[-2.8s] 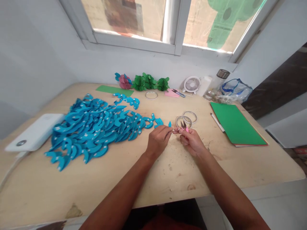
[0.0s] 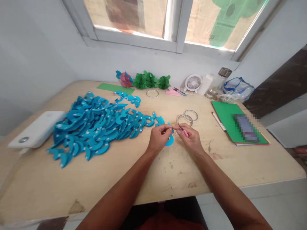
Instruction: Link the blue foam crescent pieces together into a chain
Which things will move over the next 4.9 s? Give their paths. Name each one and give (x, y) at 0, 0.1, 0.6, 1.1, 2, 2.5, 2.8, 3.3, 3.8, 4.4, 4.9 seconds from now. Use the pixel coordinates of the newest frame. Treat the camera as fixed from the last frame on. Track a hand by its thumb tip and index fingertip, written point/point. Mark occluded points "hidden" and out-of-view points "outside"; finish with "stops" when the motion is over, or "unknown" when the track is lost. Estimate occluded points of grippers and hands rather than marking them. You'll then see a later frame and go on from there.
pink thread snips: (184, 131) (185, 131) (186, 128) (187, 129) (185, 129) (181, 133) (185, 131) (185, 128) (190, 125) (185, 129) (186, 127)
left hand: (172, 129)/(175, 129) (172, 130)/(175, 129) (173, 131)/(172, 126) (172, 129)/(174, 130) (173, 129)/(175, 133) (170, 130)/(173, 133) (172, 131)/(173, 137) (177, 134)/(177, 140) (175, 130)/(175, 133) (174, 131)/(177, 130) (172, 129)/(174, 131)
right hand: (177, 132)/(173, 129) (177, 132)/(173, 130) (180, 129)/(175, 127) (180, 129)/(174, 129) (178, 129)/(173, 129) (176, 132)/(170, 128) (180, 129)/(176, 124) (177, 129)/(180, 133) (183, 124)/(186, 132) (178, 129)/(184, 135) (180, 129)/(179, 132)

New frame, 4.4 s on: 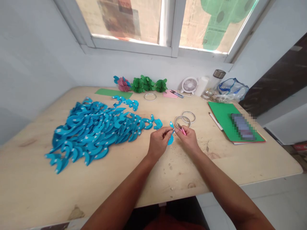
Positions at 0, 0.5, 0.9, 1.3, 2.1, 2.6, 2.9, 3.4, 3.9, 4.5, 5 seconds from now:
left hand: (172, 132)/(174, 131) (169, 131)/(171, 132) (173, 132)/(174, 133) (175, 134)/(174, 133) (171, 130)/(170, 130) (170, 130)/(169, 126) (171, 131)/(171, 132) (173, 132)/(174, 132) (172, 131)/(172, 132) (173, 132)/(173, 134) (172, 133)/(174, 134)
right hand: (175, 130)/(182, 136) (177, 130)/(176, 133) (176, 131)/(174, 128) (176, 134)/(172, 132) (178, 131)/(178, 132) (171, 137)/(171, 138) (173, 134)/(173, 135) (175, 131)/(175, 132) (175, 131)/(176, 131) (175, 132)/(175, 133) (175, 133)/(175, 133)

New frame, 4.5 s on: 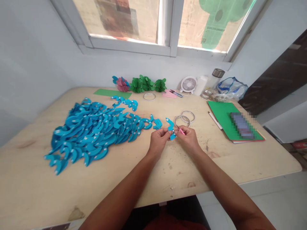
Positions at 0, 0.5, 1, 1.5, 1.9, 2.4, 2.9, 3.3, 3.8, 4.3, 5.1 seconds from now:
right hand: (174, 132)/(175, 132) (175, 133)/(174, 133) (176, 133)/(174, 134) (176, 134)/(174, 135) (176, 135)/(174, 137) (176, 135)/(174, 137) (173, 132)/(178, 140) (174, 132)/(171, 135) (175, 130)/(181, 138) (177, 128)/(180, 136) (177, 128)/(182, 136)

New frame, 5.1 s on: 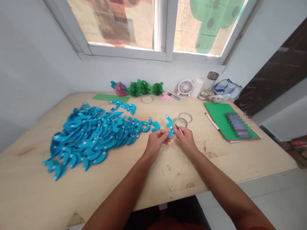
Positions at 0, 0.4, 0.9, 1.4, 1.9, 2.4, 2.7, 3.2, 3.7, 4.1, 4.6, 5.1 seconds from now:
pink thread snips: (180, 130) (179, 131) (178, 132) (180, 129) (179, 129) (180, 130) (178, 133) (177, 133) (176, 133) (175, 134) (175, 134) (177, 132)
right hand: (174, 130)/(180, 137) (173, 130)/(178, 137) (172, 132)/(177, 138) (174, 129)/(175, 135) (173, 132)/(178, 136) (173, 131)/(177, 136) (171, 133)/(172, 136) (171, 133)/(172, 138) (171, 133)/(171, 137) (171, 134)/(171, 137) (170, 134)/(170, 139) (172, 131)/(170, 131)

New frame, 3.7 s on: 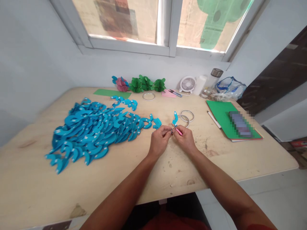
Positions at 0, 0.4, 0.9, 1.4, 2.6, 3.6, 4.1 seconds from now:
left hand: (171, 132)/(174, 131) (170, 132)/(171, 130) (169, 132)/(169, 128) (170, 130)/(168, 129) (173, 131)/(171, 131) stops
right hand: (173, 130)/(173, 135) (173, 131)/(172, 134) (172, 131)/(172, 136) (173, 128)/(172, 128) (174, 129)/(174, 134) (175, 131)/(173, 133) (177, 128)/(180, 134)

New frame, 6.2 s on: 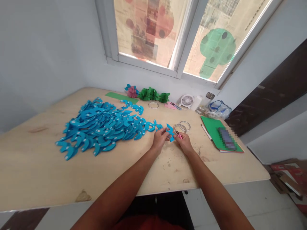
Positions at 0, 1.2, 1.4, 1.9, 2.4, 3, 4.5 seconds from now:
linked blue foam crescents: (171, 133) (169, 135) (171, 135) (170, 136) (172, 135) (165, 133) (160, 131)
thin white tape roll: (180, 129) (180, 129) (180, 129) (180, 129) (180, 129) (180, 129) (174, 133)
left hand: (170, 133)/(171, 132) (171, 134)/(170, 132) (170, 135)/(169, 133) (168, 136)/(170, 134) (169, 139)/(173, 135) (167, 134)/(166, 132) (176, 139)/(177, 140)
right hand: (174, 136)/(178, 140) (174, 137)/(174, 136) (178, 134)/(178, 137) (180, 133)/(181, 137) unknown

